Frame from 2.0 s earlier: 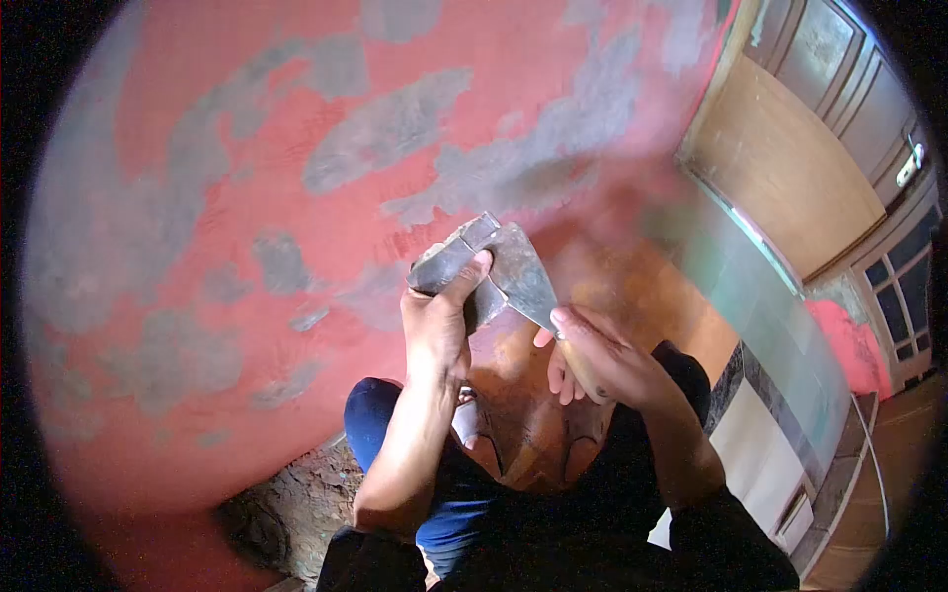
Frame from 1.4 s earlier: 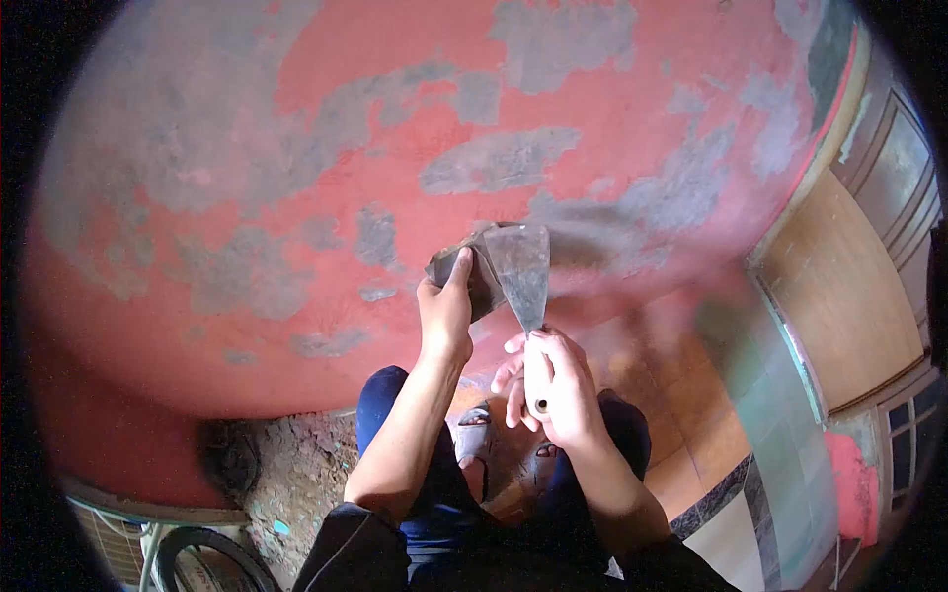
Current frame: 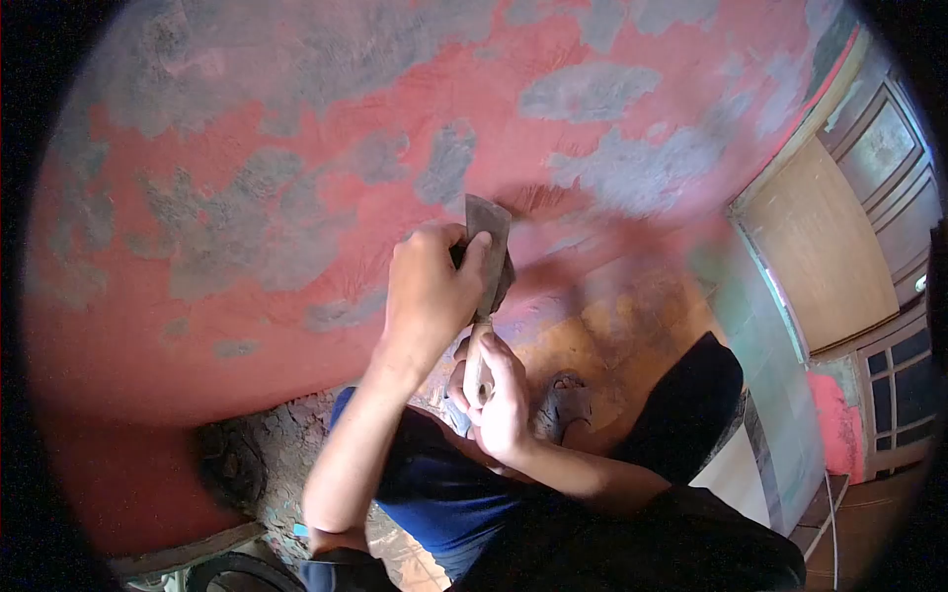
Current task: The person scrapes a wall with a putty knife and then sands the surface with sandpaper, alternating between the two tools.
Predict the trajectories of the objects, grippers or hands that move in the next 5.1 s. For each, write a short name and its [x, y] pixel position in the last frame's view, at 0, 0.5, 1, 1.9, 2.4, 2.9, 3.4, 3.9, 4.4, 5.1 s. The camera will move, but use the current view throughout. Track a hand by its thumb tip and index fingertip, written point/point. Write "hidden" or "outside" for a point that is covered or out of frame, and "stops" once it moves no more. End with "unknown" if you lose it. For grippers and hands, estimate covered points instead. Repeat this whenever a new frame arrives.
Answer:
putty knife with wooden handle: [484, 289] [499, 276] [499, 273] [490, 281] [497, 275] [500, 289] [520, 285] [526, 283] stops
folded gray sandpaper: [496, 278] [518, 267] [520, 265] [510, 272] [516, 267] [517, 282] [537, 279] [543, 279] stops
left hand: [481, 233]/[466, 246] [493, 226]/[479, 262] [493, 214]/[484, 245] [484, 228]/[474, 254] [491, 222]/[481, 246] [496, 242]/[478, 268] [518, 240]/[505, 263] [525, 241]/[508, 264] [525, 237]/[508, 260] [525, 234]/[509, 256]
right hand: [494, 334]/[466, 353] [500, 319]/[482, 339] [494, 317]/[476, 336] [484, 326]/[463, 344] [492, 320]/[471, 336] [497, 328]/[477, 345] [515, 327]/[492, 345] [526, 320]/[503, 336] [527, 317]/[503, 337] [533, 316]/[512, 339]

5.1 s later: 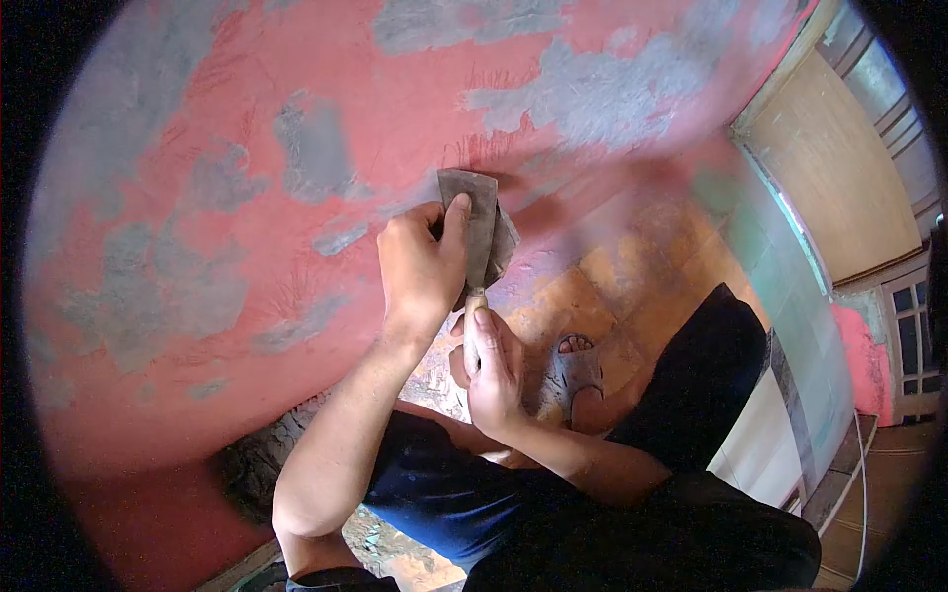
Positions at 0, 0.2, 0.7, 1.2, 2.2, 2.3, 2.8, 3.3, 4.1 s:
putty knife with wooden handle: [476, 260] [476, 260] [494, 240] [484, 249] [455, 262] [447, 262] [452, 265] stops
folded gray sandpaper: [498, 247] [497, 244] [513, 223] [501, 231] [478, 248] [471, 247] [474, 252] [480, 249] [480, 245]
left hand: [461, 202]/[450, 232] [462, 197]/[454, 228] [477, 175]/[470, 201] unknown
right hand: [486, 310]/[465, 341] [485, 307]/[464, 335] [503, 288]/[475, 314] [492, 298]/[470, 327] [469, 315]/[452, 338] [467, 316]/[449, 339] [467, 317]/[451, 344] [471, 316]/[453, 339] [466, 310]/[452, 334]

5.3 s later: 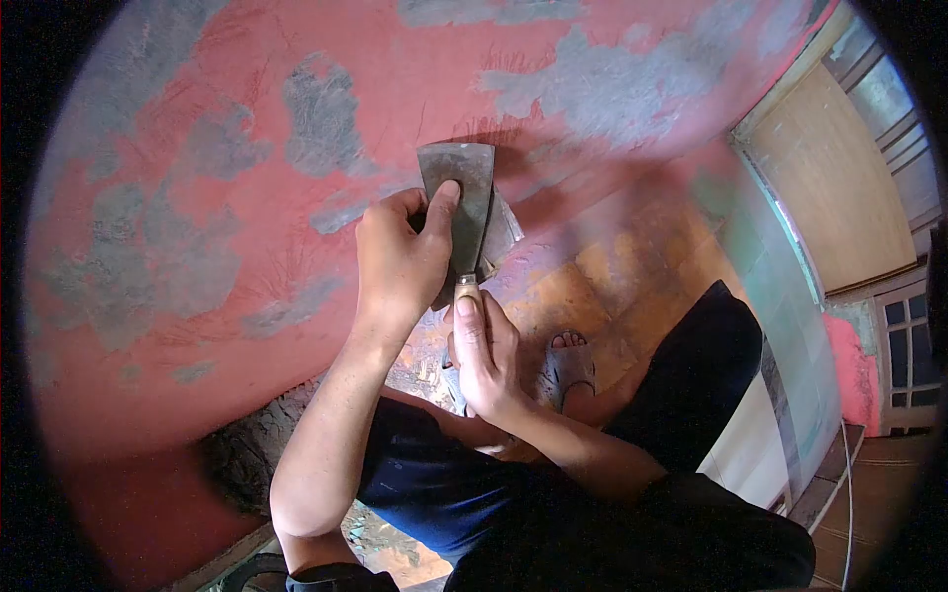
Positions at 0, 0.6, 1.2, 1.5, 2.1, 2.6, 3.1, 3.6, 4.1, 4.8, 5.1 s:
putty knife with wooden handle: [465, 247] [474, 234] [578, 161] [505, 191] [434, 222] [439, 260] [434, 236] [366, 267] [383, 255] [388, 205] [396, 247]
folded gray sandpaper: [493, 237] [500, 223] [556, 194] [539, 156] [469, 199] [476, 259] [453, 345] [413, 401] [419, 443] hidden hidden
left hand: [451, 191]/[442, 222] [456, 172]/[449, 209] [529, 106]/[538, 158] [488, 103]/[490, 132] [425, 157]/[416, 177] [447, 217]/[430, 231] [460, 301]/[442, 314] [384, 332]/[368, 334] [412, 330]/[376, 324] [414, 287]/[376, 289] [430, 316]/[396, 315]
right hand: [464, 303]/[450, 316] [486, 288]/[464, 310] [608, 248]/[599, 252] [508, 272]/[505, 306] [445, 332]/[459, 318] [433, 184]/[464, 191] [416, 121]/[410, 133] [376, 152]/[368, 166] [393, 141]/[371, 164] [398, 75]/[384, 112] [393, 129]/[392, 151]

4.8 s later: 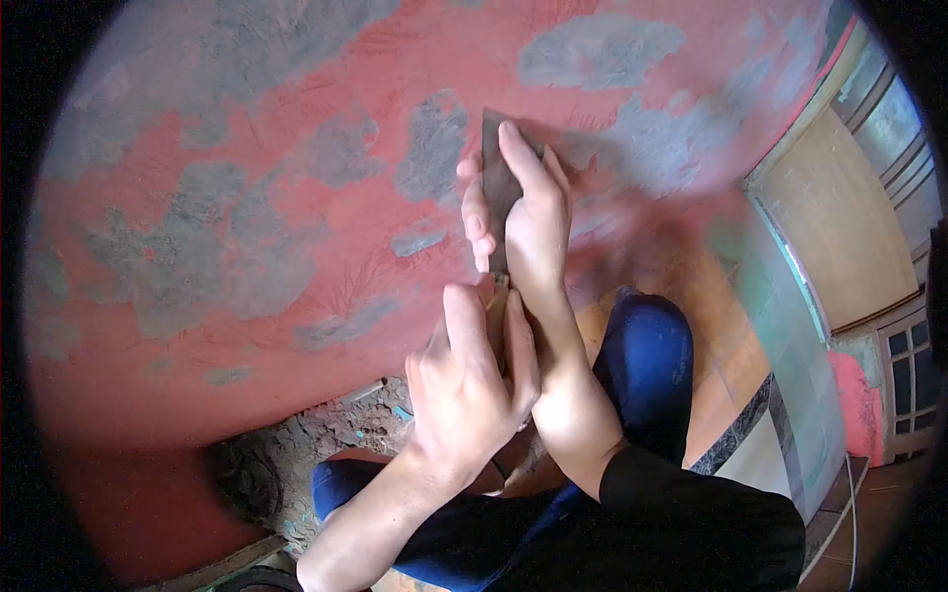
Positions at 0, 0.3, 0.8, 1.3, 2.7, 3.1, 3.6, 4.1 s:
putty knife with wooden handle: [498, 237] [490, 274] [500, 250] [488, 283] [498, 253] [500, 244] [498, 265] [497, 276]
left hand: [514, 309]/[483, 309] [514, 337]/[487, 334] [517, 319]/[490, 307] [505, 340]/[484, 337] [518, 318]/[494, 313] [518, 313]/[493, 312] [516, 323]/[495, 320] [516, 332]/[497, 328]
right hand: [513, 126]/[491, 155] [495, 171]/[484, 190] [507, 137]/[489, 163] [494, 174]/[476, 191] [500, 134]/[486, 156] [506, 128]/[485, 156] [504, 147]/[489, 170] [497, 165]/[482, 182]

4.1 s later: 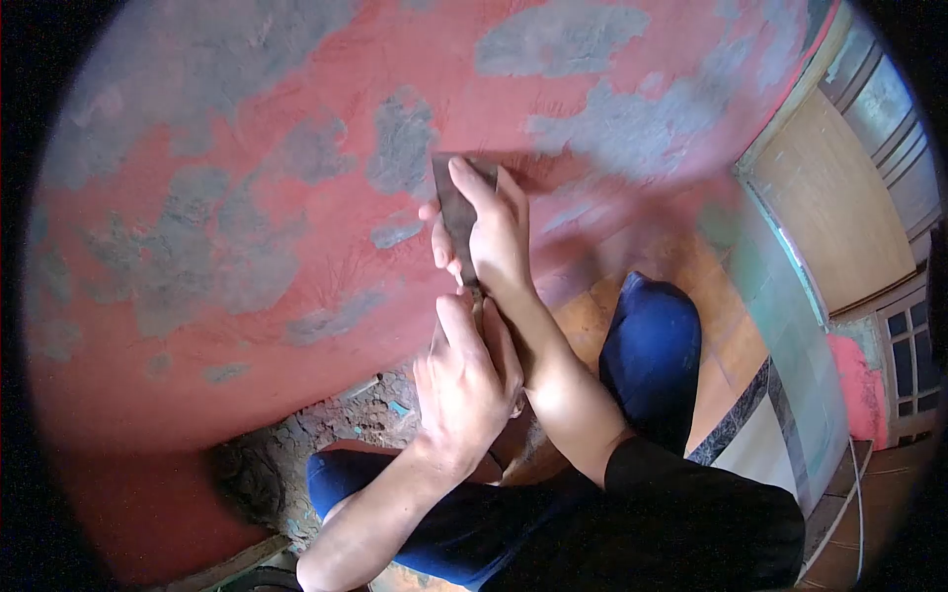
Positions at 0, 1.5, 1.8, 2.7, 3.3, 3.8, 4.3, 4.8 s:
putty knife with wooden handle: [467, 260] [470, 231] [468, 220] [437, 209] [366, 237] [348, 246] [360, 244] [360, 248]
folded gray sandpaper: hidden hidden hidden [510, 314] [487, 271] [467, 252] [471, 244] [481, 242]
left hand: [489, 315]/[468, 311] [489, 294]/[468, 292] [490, 293]/[467, 290] [476, 268]/[451, 268] [425, 288]/[390, 292] [426, 282]/[377, 314] [421, 276]/[392, 303] [415, 291]/[379, 313]
right hand: [461, 154]/[451, 171] [477, 118]/[462, 135] [471, 110]/[457, 133] [512, 351]/[480, 276] [499, 294]/[487, 228] [483, 250]/[458, 210] [476, 245]/[466, 216] [486, 230]/[484, 221]

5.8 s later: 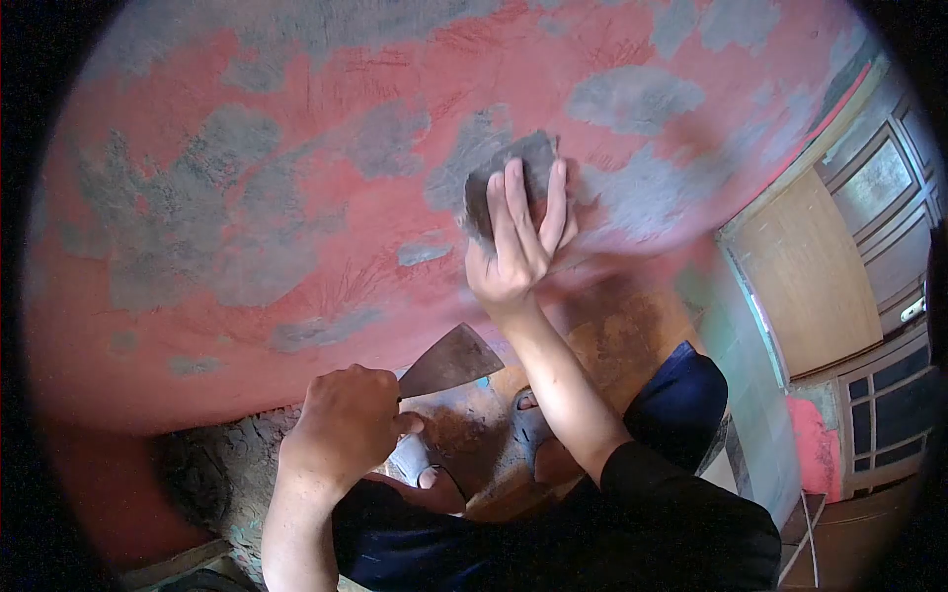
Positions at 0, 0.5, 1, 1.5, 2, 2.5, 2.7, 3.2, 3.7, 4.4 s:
putty knife with wooden handle: [418, 380] [414, 381] [408, 378] [407, 352] [410, 359] [421, 362] [423, 367] [431, 381] [427, 386] [427, 379]
folded gray sandpaper: [511, 186] [514, 182] [510, 199] [522, 162] [506, 209] [523, 157] [503, 209] [533, 143] [510, 200] [505, 199]
left hand: [419, 428]/[381, 414] [415, 430]/[374, 415] [429, 405]/[369, 405] [407, 376]/[369, 386] [393, 387]/[377, 384] [412, 379]/[386, 384] [417, 382]/[385, 391] [421, 395]/[391, 401] [417, 400]/[386, 403] [421, 388]/[386, 397]
right hand: [488, 217]/[501, 173] [466, 212]/[494, 168] [474, 226]/[491, 188] [483, 198]/[505, 152] [477, 231]/[493, 187] [490, 202]/[511, 143] [479, 236]/[489, 194] [497, 180]/[523, 124] [488, 230]/[503, 184] [485, 236]/[497, 185]

